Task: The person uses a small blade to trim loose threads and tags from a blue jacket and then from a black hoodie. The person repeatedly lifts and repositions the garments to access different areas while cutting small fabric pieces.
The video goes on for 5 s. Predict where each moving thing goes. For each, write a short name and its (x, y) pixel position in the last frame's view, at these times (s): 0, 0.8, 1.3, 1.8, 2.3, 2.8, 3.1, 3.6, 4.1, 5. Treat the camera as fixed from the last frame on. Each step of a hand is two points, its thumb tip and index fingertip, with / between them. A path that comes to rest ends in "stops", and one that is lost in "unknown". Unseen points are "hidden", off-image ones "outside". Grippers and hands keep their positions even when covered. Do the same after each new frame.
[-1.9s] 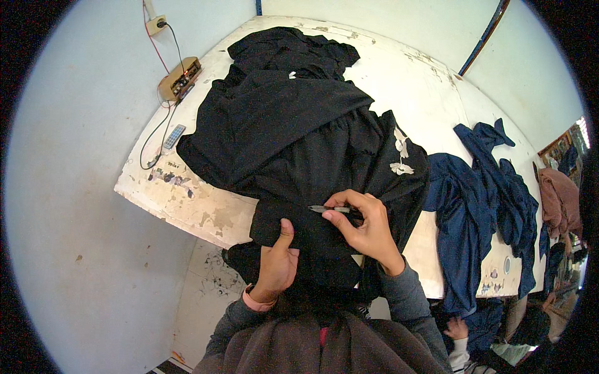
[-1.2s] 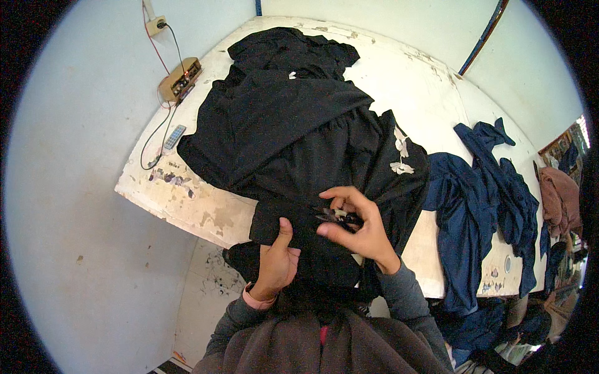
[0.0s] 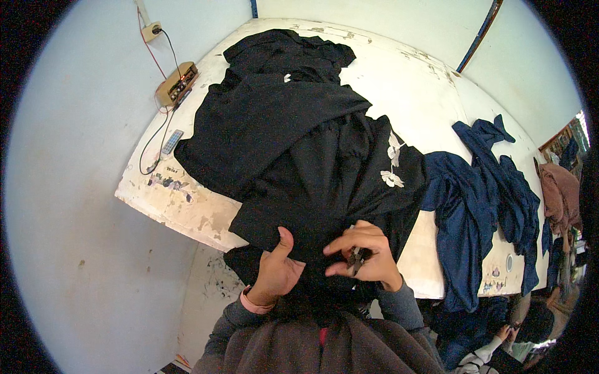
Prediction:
small metal thread snips: (357, 259) (338, 230) (337, 225) (359, 245) (333, 273) (364, 264) (337, 260) (318, 244) (278, 234) (284, 236)
black garment with white label: (305, 189) (306, 190) (306, 187) (306, 188) (300, 195) (290, 206) (283, 209) (285, 202) (277, 202) (280, 203)
left hand: (279, 225)/(307, 216) (285, 230)/(303, 213) (287, 229)/(306, 212) (279, 227)/(310, 211) (273, 226)/(304, 211) (251, 249)/(248, 231) (257, 255)/(258, 240) (271, 242)/(267, 231) (266, 245)/(260, 228) (271, 252)/(268, 238)
right hand: (326, 267)/(329, 248) (337, 236)/(342, 221) (336, 232)/(340, 218) (325, 241)/(334, 229) (329, 260)/(327, 244) (356, 267)/(355, 251) (320, 276)/(319, 245) (303, 249)/(308, 234) (285, 240)/(282, 226) (283, 239)/(282, 229)

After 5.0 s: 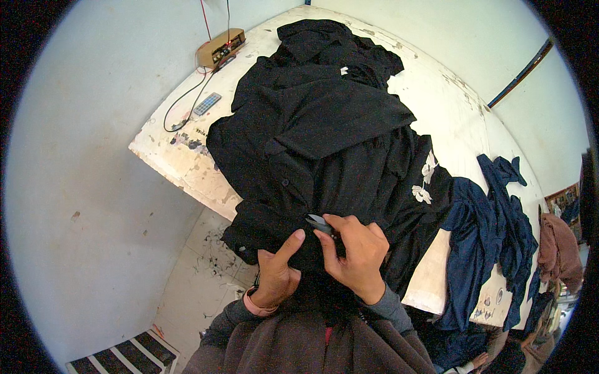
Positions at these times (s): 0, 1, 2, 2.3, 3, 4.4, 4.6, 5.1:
small metal thread snips: (325, 226) (309, 188) (342, 117) (343, 247) (351, 276) (350, 256) (352, 254) (335, 279)
black garment with white label: (321, 192) (320, 189) (322, 189) (322, 195) (332, 205) (333, 196) stops
left hand: (302, 241)/(301, 225) (308, 251)/(300, 229) (306, 243)/(299, 231) (240, 251)/(286, 221) (280, 231)/(294, 211) (312, 245)/(313, 216) (315, 246)/(316, 220) (323, 269)/(326, 254)
right hand: (321, 230)/(325, 219) (309, 196)/(320, 187) (339, 124)/(341, 116) (316, 258)/(325, 225) (332, 267)/(326, 260) (347, 262)/(356, 248) (347, 262)/(356, 249) (331, 272)/(322, 257)

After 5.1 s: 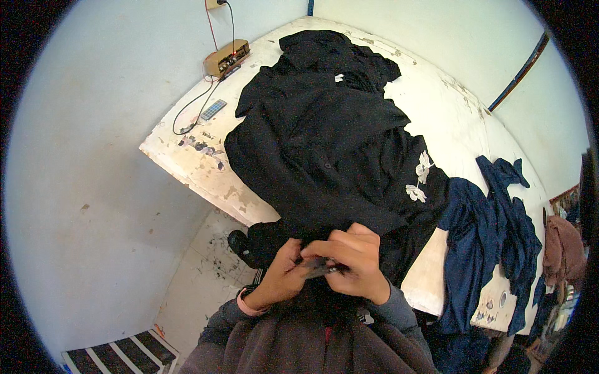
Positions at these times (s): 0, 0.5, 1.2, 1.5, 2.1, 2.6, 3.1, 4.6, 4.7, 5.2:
small metal thread snips: (323, 266) (327, 236) (337, 238) (326, 233) (329, 231) (321, 228) (339, 217) (324, 267) (333, 255) (367, 195)
left hand: (315, 260)/(318, 246) (321, 256)/(325, 240) (321, 253)/(328, 236) (320, 256)/(327, 234) (317, 257)/(320, 237) (304, 243)/(293, 239) (302, 237)/(289, 237) (277, 229)/(279, 225) (284, 225)/(283, 220) (305, 235)/(299, 231)
right hand: (321, 261)/(310, 244) (319, 241)/(332, 234) (324, 244)/(342, 233) (318, 242)/(335, 228) (320, 235)/(316, 218) (313, 233)/(311, 224) (321, 223)/(333, 208) (316, 261)/(304, 239) (330, 245)/(321, 219) (344, 193)/(350, 186)

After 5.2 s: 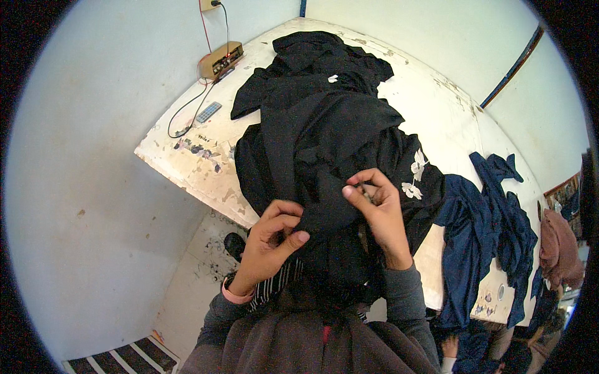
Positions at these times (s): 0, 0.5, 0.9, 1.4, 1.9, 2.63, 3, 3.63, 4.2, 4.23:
small metal thread snips: (366, 193) (342, 228) (338, 225) (374, 196) (350, 232) (345, 202) (327, 203) (332, 222) (328, 213) (333, 208)
left hand: (306, 234)/(301, 230) (307, 232)/(309, 229) (308, 231)/(307, 227) (288, 211)/(286, 212) (307, 220)/(294, 208) (316, 232)/(314, 211) (305, 223)/(318, 207) (297, 223)/(308, 201) (278, 225)/(284, 198) (270, 223)/(275, 195)
right hand: (343, 191)/(349, 184) (334, 234)/(343, 220) (328, 230)/(336, 220) (352, 204)/(361, 184) (344, 225)/(340, 207) (328, 210)/(329, 207) (330, 210)/(330, 193) (313, 219)/(323, 216) (318, 213)/(328, 208) (322, 209)/(332, 203)

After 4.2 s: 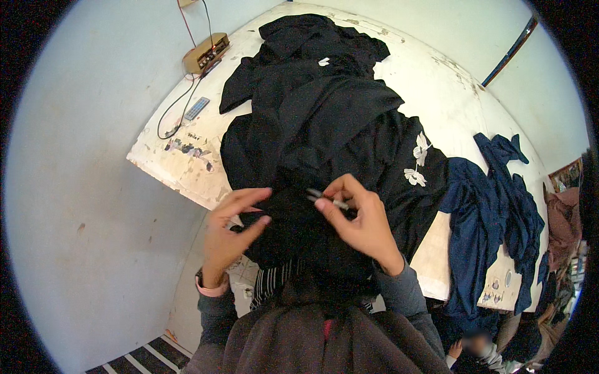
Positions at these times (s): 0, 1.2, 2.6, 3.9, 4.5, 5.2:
small metal thread snips: (330, 200) (331, 195) (350, 211) (340, 161) (331, 208) (351, 203)
black garment with white label: (316, 178) (315, 177) (309, 187) (315, 177) stops
left hand: (266, 219)/(269, 191) (274, 210)/(275, 210) (166, 210)/(161, 205) (302, 209)/(300, 206) (290, 200)/(293, 198) (207, 205)/(200, 193)
right hand: (319, 202)/(330, 195) (319, 196)/(330, 188) (327, 217)/(351, 200) (340, 165)/(342, 154) (330, 213)/(334, 205) (343, 206)/(349, 195)

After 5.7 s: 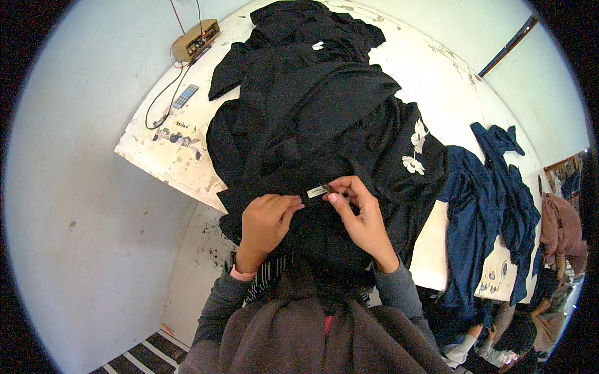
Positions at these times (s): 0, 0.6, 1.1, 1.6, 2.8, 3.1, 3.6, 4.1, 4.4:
small metal thread snips: (337, 193) (313, 201) (313, 198) (338, 189) (331, 202) (376, 198) (408, 166) (411, 166) (356, 182)
left hand: (299, 206)/(297, 200) (286, 192)/(285, 193) (235, 170)/(224, 162) (282, 204)/(280, 196) (307, 203)/(289, 198) (280, 200)/(259, 197) (213, 205)/(214, 203) (268, 211)/(263, 191) (306, 183)/(293, 176)
right hand: (330, 197)/(332, 187) (307, 207)/(316, 197) (308, 204)/(316, 193) (329, 194)/(328, 184) (326, 207)/(340, 199) (373, 202)/(388, 170) (384, 167)/(395, 160) (393, 165)/(414, 150) (341, 188)/(349, 172)

